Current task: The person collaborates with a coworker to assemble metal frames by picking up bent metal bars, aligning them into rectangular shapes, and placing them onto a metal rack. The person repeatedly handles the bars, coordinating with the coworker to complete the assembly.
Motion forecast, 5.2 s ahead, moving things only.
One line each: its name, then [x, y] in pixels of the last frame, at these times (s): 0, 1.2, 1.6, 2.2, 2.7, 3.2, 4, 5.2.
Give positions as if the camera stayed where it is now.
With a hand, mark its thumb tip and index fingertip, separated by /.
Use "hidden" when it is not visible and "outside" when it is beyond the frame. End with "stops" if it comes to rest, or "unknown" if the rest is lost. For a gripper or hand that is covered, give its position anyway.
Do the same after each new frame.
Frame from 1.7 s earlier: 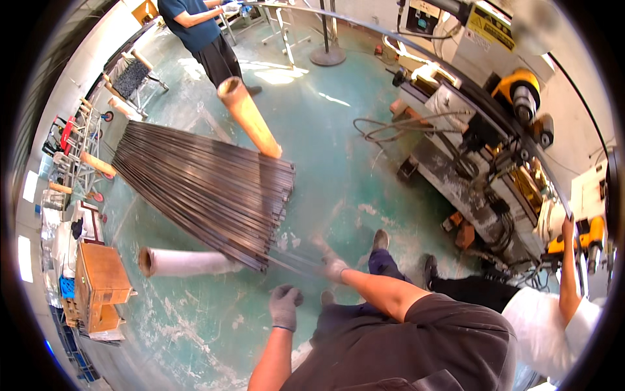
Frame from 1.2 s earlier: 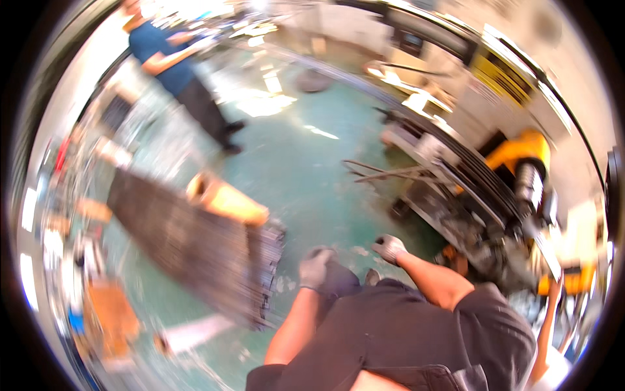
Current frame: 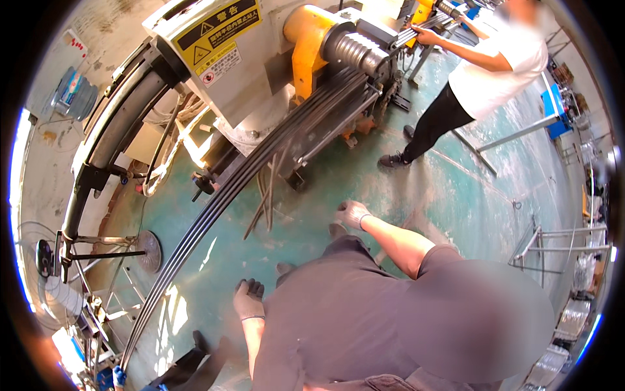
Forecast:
bundle of black metal tubes: [239, 178] [239, 178] [239, 178] [239, 178] [148, 312] [139, 314] [143, 308] [144, 308]
left hand: [242, 284]/[244, 280] [186, 307]/[188, 305] [164, 357]/[165, 355] [149, 342]/[151, 340] [128, 327]/[129, 324] [125, 325]/[132, 324] [127, 322]/[135, 322] [195, 353]/[197, 353]
right hand: [337, 215]/[341, 211] [290, 276]/[294, 277] [261, 280]/[264, 278] [241, 316]/[248, 311] [244, 313]/[252, 309] [211, 319]/[224, 309] [216, 324]/[224, 315] [261, 338]/[267, 331]

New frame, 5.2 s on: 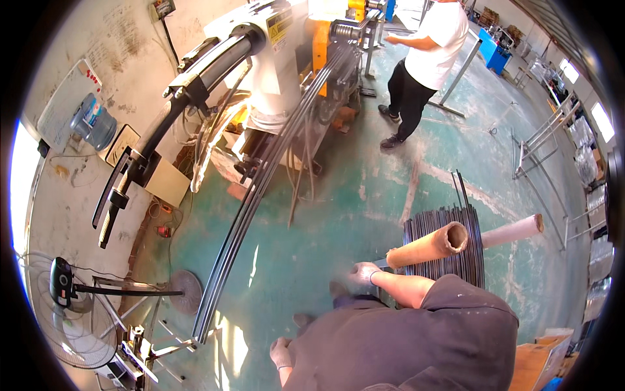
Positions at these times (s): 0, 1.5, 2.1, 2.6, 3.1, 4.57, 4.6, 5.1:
left hand: [283, 339]/[285, 339] [266, 339]/[267, 338] [278, 320]/[280, 322] [283, 286]/[281, 284] [294, 278]/[292, 277] [334, 177]/[332, 173] [334, 174]/[332, 171] [349, 162]/[347, 161]
right hand: [352, 276]/[354, 271] [358, 288]/[363, 284] [362, 276]/[366, 274] [373, 292]/[375, 291] [377, 297]/[380, 297] [374, 184]/[376, 188] [375, 184]/[378, 188] [395, 193]/[398, 199]

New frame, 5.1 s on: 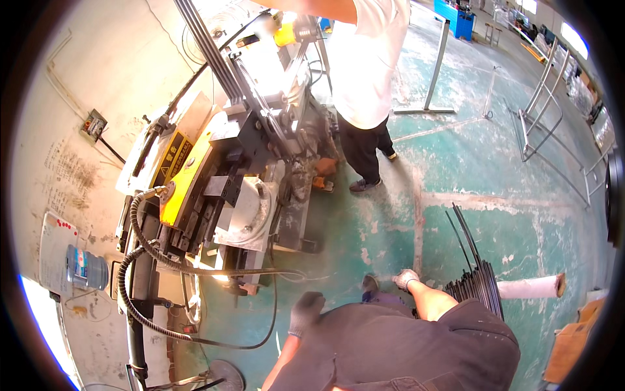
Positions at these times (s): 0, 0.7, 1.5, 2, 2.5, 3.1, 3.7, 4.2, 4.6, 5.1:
left hand: [323, 304]/[321, 298] [323, 295]/[324, 292] [321, 296]/[323, 291] [321, 291]/[321, 288] [330, 282]/[330, 280] [353, 259]/[353, 259] [383, 199]/[384, 200] [405, 185]/[404, 187] [432, 188]/[431, 188] [442, 177]/[441, 178]
right hand: [394, 277]/[400, 281] [390, 279]/[394, 276] [385, 276]/[389, 273] [386, 274]/[390, 272] [392, 271]/[397, 270] [410, 263]/[413, 263] [417, 245]/[420, 248] [434, 246]/[439, 242] [447, 246]/[445, 251] [454, 223]/[471, 217]

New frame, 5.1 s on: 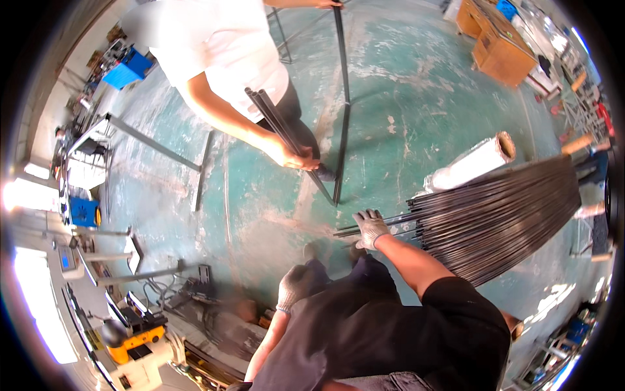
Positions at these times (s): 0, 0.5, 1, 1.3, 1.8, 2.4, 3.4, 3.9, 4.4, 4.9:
small bunch of straight metal tubes: [383, 225] [381, 249] [396, 296] [392, 294] hidden hidden hidden hidden hidden hidden
U-shaped bent metal bar: hidden hidden hidden hidden hidden hidden [374, 82] [432, 51] [494, 20] [487, 54]
left hand: [310, 273]/[309, 270] [269, 255]/[271, 254] [273, 239]/[273, 236] [275, 224]/[274, 223] [314, 222]/[314, 224] [341, 227]/[336, 228] [399, 95]/[396, 100] [432, 31]/[423, 32] [483, 24]/[482, 24] [535, 90]/[534, 87]
right hand: [359, 243]/[356, 213] [368, 254]/[364, 246] [382, 306]/[383, 302] [373, 250]/[374, 247] [385, 150]/[386, 152] outside outside outside outside [413, 18]/[394, 13]

